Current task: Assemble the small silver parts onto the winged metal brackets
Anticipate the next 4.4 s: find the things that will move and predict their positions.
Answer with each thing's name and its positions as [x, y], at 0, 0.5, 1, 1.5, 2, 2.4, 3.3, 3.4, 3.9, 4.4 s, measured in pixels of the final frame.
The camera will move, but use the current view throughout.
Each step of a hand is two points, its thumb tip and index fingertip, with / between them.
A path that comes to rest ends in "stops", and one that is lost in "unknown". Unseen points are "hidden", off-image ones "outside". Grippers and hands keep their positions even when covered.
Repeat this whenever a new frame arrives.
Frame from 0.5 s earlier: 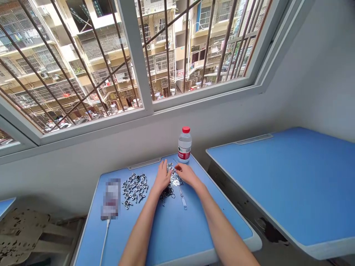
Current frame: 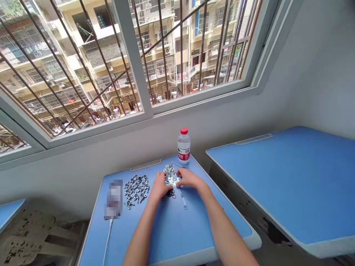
winged metal bracket: [143, 197] [143, 197] [143, 197] [143, 197] [142, 198] [147, 205] [152, 207] stops
left hand: [172, 188]/[168, 177] [171, 173]/[169, 169] [155, 192]/[158, 184] [172, 200]/[165, 184] [141, 203]/[145, 197] [148, 213]/[152, 205] [153, 212]/[155, 210] stops
right hand: [178, 186]/[177, 177] [174, 176]/[175, 177] [176, 172]/[177, 175] [175, 172]/[175, 174] [176, 171]/[176, 174] [176, 172]/[177, 175] [173, 187]/[170, 185] [173, 187]/[171, 185] [173, 171]/[173, 173] [177, 173]/[176, 173]

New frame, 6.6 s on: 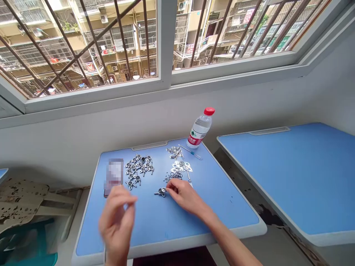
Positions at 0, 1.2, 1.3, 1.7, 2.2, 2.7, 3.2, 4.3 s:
left hand: [140, 202]/[140, 192] [158, 192]/[160, 191] [158, 192]/[160, 191] [154, 192]/[160, 189] [155, 191]/[159, 187] [155, 191]/[159, 187] [155, 191]/[159, 187] [159, 191]/[159, 188]
right hand: [169, 188]/[169, 193] [163, 190]/[163, 192] [163, 190]/[162, 192] [179, 170]/[178, 173] [185, 170]/[183, 172] [179, 169]/[176, 166] [181, 177]/[179, 178] [165, 181]/[162, 186]

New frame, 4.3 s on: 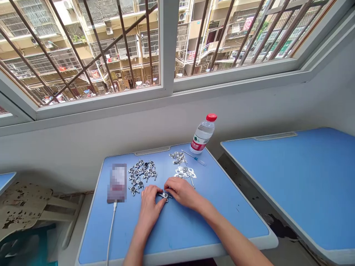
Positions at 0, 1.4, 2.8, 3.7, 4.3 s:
left hand: [162, 198]/[163, 195] [161, 199]/[164, 196] [162, 195]/[168, 192] [155, 190]/[158, 186] [155, 191]/[159, 187]
right hand: [169, 188]/[166, 192] [171, 193]/[168, 195] [177, 193]/[176, 202] [185, 174]/[181, 175] [181, 172]/[180, 175]

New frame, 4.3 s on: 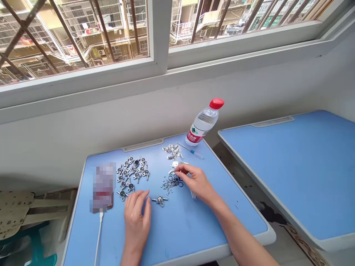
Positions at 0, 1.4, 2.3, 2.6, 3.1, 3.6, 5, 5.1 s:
flat silver ring plate: [172, 171] [152, 197] [160, 198] [160, 202] [161, 200] [161, 201] hidden hidden
left hand: [147, 198]/[151, 193] [154, 199]/[157, 204] [155, 203]/[156, 197] [158, 204]/[158, 197] [160, 203]/[160, 200] [162, 204]/[160, 200] [160, 202]/[160, 203] [159, 202]/[161, 203]
right hand: [177, 172]/[176, 175] [159, 196]/[149, 198] [163, 190]/[160, 197] [166, 194]/[162, 204] [168, 198]/[166, 201] [167, 198]/[169, 202] [169, 198]/[172, 208] [169, 198]/[172, 208]

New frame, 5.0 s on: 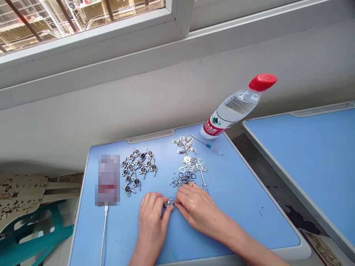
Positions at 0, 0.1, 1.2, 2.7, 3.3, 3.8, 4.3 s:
right hand: [178, 198]/[182, 208] [178, 198]/[182, 208] [186, 188]/[186, 194] [174, 200]/[171, 204] stops

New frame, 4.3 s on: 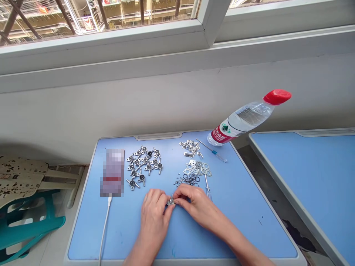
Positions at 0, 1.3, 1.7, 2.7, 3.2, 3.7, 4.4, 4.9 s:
clear-handled screwdriver: [207, 188] [207, 188] [207, 188] hidden hidden [198, 192] [182, 196] [179, 200]
right hand: [177, 198]/[176, 204] [183, 206]/[174, 202] [183, 205]/[172, 202] unknown

